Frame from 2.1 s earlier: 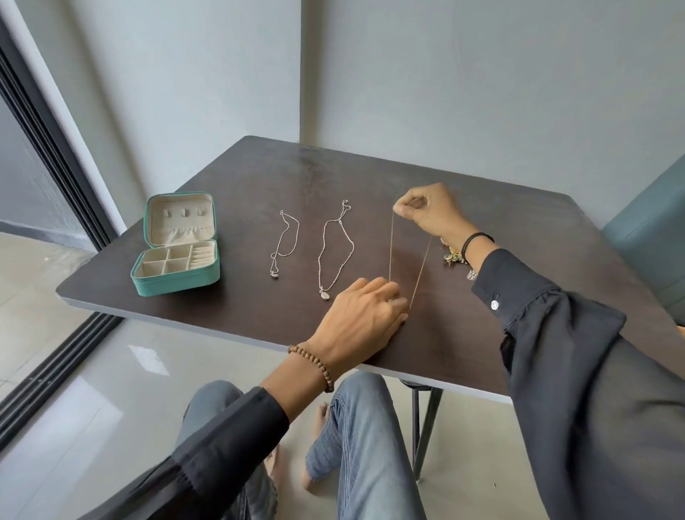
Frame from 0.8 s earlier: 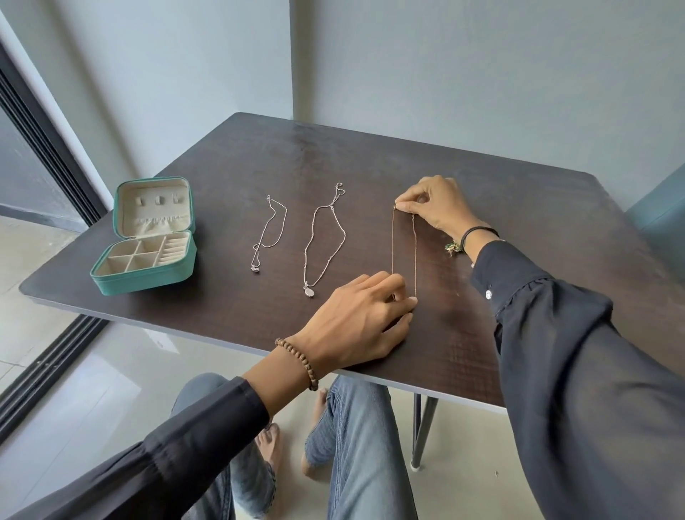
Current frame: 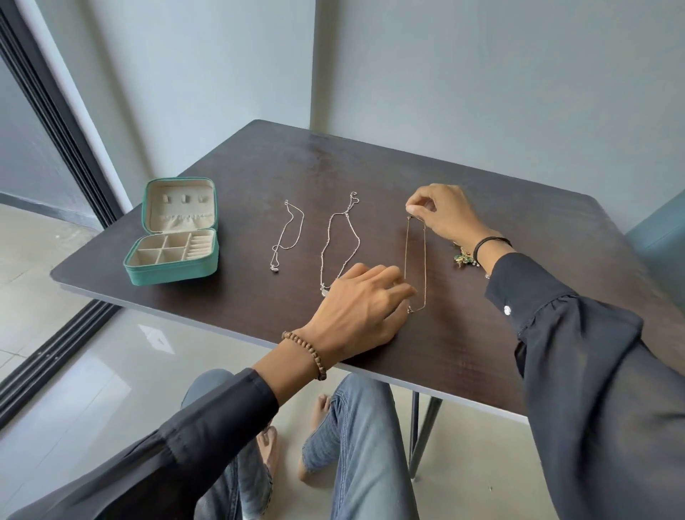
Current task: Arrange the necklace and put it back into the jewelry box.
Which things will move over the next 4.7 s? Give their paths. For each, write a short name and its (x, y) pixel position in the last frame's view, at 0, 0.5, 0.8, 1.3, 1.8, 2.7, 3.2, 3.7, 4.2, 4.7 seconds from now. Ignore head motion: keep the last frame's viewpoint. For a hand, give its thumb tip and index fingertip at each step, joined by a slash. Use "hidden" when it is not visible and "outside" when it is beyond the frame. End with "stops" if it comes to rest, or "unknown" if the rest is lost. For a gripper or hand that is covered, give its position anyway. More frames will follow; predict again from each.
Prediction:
silver necklace with oval pendant: (340, 242) (340, 242) (341, 242) (332, 226) (343, 198) (385, 184) (378, 206) (374, 222) (360, 250) (361, 258)
left hand: (405, 298)/(406, 297) (327, 254)/(326, 260) (332, 264)/(331, 267) (329, 223)/(334, 208) (343, 198)/(345, 209) (371, 272)/(370, 275) (346, 285)/(352, 293) (337, 300)/(345, 298) (357, 328)/(348, 333) (362, 323)/(350, 323)
right hand: (413, 209)/(411, 213) (348, 209)/(361, 221) (352, 217)/(357, 222) (356, 173)/(357, 173) (377, 110)/(365, 111) (425, 66)/(415, 59) (426, 97)/(411, 93) (403, 140)/(393, 139) (384, 170)/(377, 170) (378, 198)/(375, 202)

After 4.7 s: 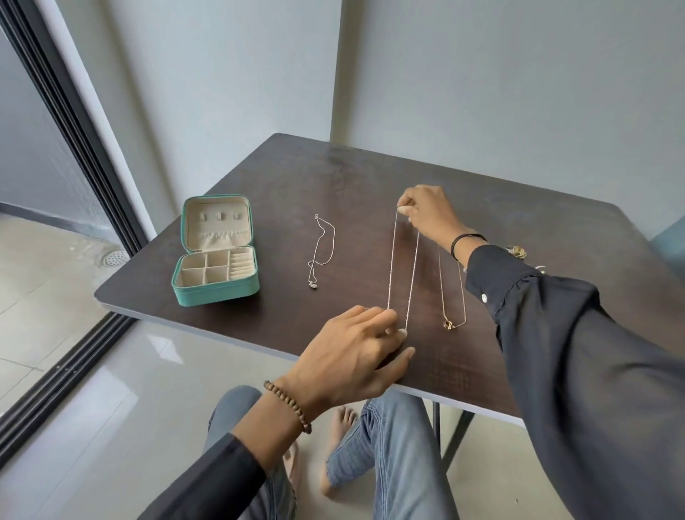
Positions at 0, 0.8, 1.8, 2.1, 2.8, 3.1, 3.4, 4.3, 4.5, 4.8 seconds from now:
thin silver necklace with small pendant: (321, 249) (321, 249) (321, 249) (316, 242) (313, 240) (317, 232) (324, 226) (351, 233) (351, 235) (346, 266)
left hand: (410, 341)/(394, 340) (408, 333)/(405, 325) (339, 293)/(339, 290) (336, 288)/(337, 282) (334, 287)/(336, 282) (327, 276)/(332, 264) (334, 227)/(316, 203) (341, 277)/(341, 280) (343, 290)/(336, 284) (339, 301)/(326, 299)
right hand: (406, 210)/(403, 214) (403, 214)/(400, 215) (329, 220)/(328, 222) (321, 218)/(322, 222) (326, 209)/(334, 211) (334, 191)/(332, 191) (335, 189)/(323, 200) (370, 171)/(365, 168) (367, 174)/(364, 171) (364, 215)/(359, 212)

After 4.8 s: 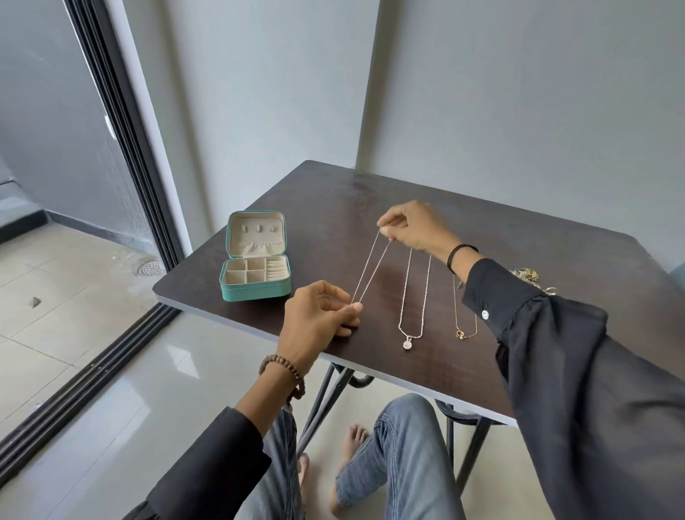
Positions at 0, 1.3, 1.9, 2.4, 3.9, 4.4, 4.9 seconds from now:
thin silver necklace with small pendant: (370, 269) (384, 258) (391, 245) (378, 255) (415, 264) (382, 276) (408, 279)
left hand: (361, 305)/(349, 303) (385, 238)/(382, 256) (374, 167)/(391, 171) (359, 191)/(353, 182) (404, 204)/(405, 230) (406, 210)/(403, 219) (410, 210)/(409, 220)
right hand: (385, 233)/(381, 230) (385, 202)/(389, 220) (407, 208)/(414, 249) (396, 261)/(388, 266) (413, 222)/(414, 212) (410, 229)/(396, 218) (411, 239)/(403, 225)

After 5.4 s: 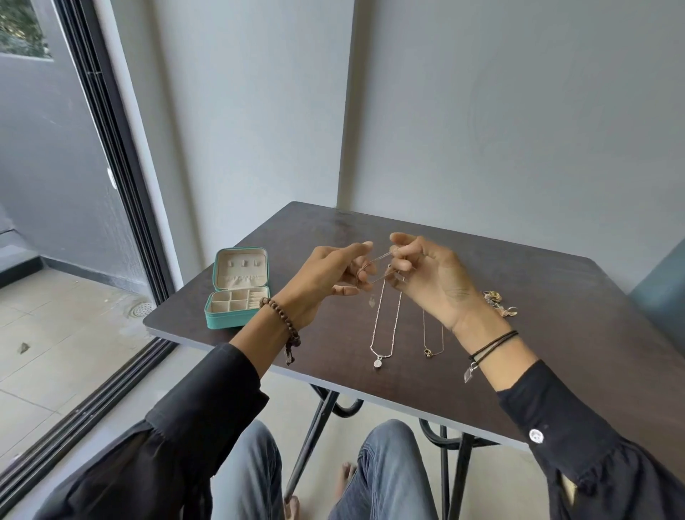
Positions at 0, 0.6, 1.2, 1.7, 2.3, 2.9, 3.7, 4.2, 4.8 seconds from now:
thin silver necklace with small pendant: (376, 272) (373, 261) (368, 265) (325, 269) (243, 259) (231, 259) (227, 266) (225, 267) (221, 268)
left hand: (373, 244)/(373, 272) (377, 239)/(374, 251) (361, 238)/(361, 258) (320, 236)/(323, 256) (221, 226)/(233, 241) (208, 256)/(217, 262) (208, 248)/(223, 255) (222, 258)/(222, 255) (218, 262)/(220, 256)
right hand: (396, 253)/(390, 240) (379, 254)/(374, 265) (380, 243)/(382, 259) (333, 236)/(328, 246) (241, 230)/(240, 239) (216, 238)/(219, 248) (222, 246)/(227, 250) (223, 243)/(231, 246) (221, 244)/(230, 244)

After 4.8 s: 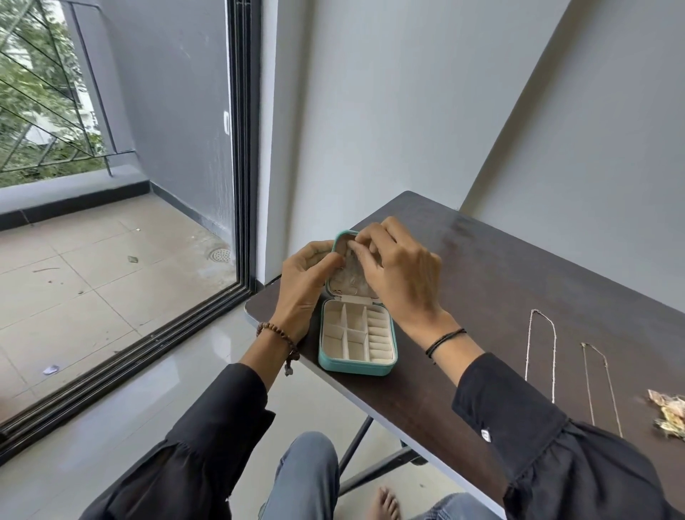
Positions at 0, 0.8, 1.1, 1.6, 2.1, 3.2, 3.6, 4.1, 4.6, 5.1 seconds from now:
thin silver necklace with small pendant: (348, 270) (349, 278) (346, 283) (342, 286) stops
left hand: (341, 258)/(343, 250) (332, 271)/(343, 254) (330, 284)/(337, 264) (332, 286)/(337, 267) (334, 285)/(337, 271) (325, 262)/(343, 271) (322, 271)/(339, 274) stops
right hand: (355, 240)/(366, 243) (362, 283)/(367, 283) (359, 297)/(361, 301) (354, 301)/(356, 304) (356, 301)/(354, 301) (335, 285)/(343, 288) (343, 289)/(350, 287) (349, 312)/(343, 300) (339, 293)/(344, 288) (343, 305)/(338, 300)

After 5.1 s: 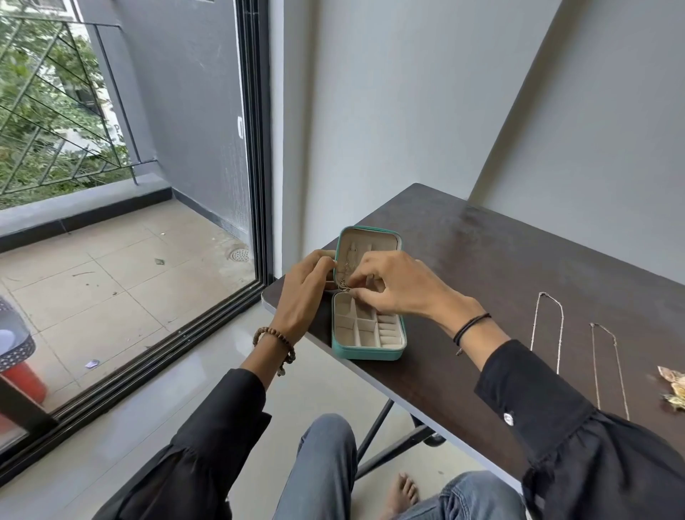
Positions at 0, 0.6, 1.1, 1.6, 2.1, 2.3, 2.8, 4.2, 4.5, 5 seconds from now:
silver necklace with oval pendant: (547, 333) (547, 333) (547, 333) (547, 333) (547, 333) (547, 333) (547, 333) (547, 333) (547, 333) outside
left hand: (330, 263)/(345, 264) (336, 261)/(346, 269) (337, 261)/(347, 269) (338, 260)/(349, 266) (344, 275)/(347, 262) (338, 268)/(348, 267) (337, 269)/(346, 255) (539, 297)/(531, 299) (550, 299)/(528, 296) (531, 293)/(534, 298)
right hand: (352, 290)/(347, 286) (347, 278)/(347, 277) (334, 284)/(347, 288) (350, 275)/(355, 273) (366, 280)/(358, 273) (368, 283)/(360, 272) (378, 294)/(377, 290) (557, 300)/(564, 293) (554, 302)/(560, 307) (561, 302)/(568, 313)

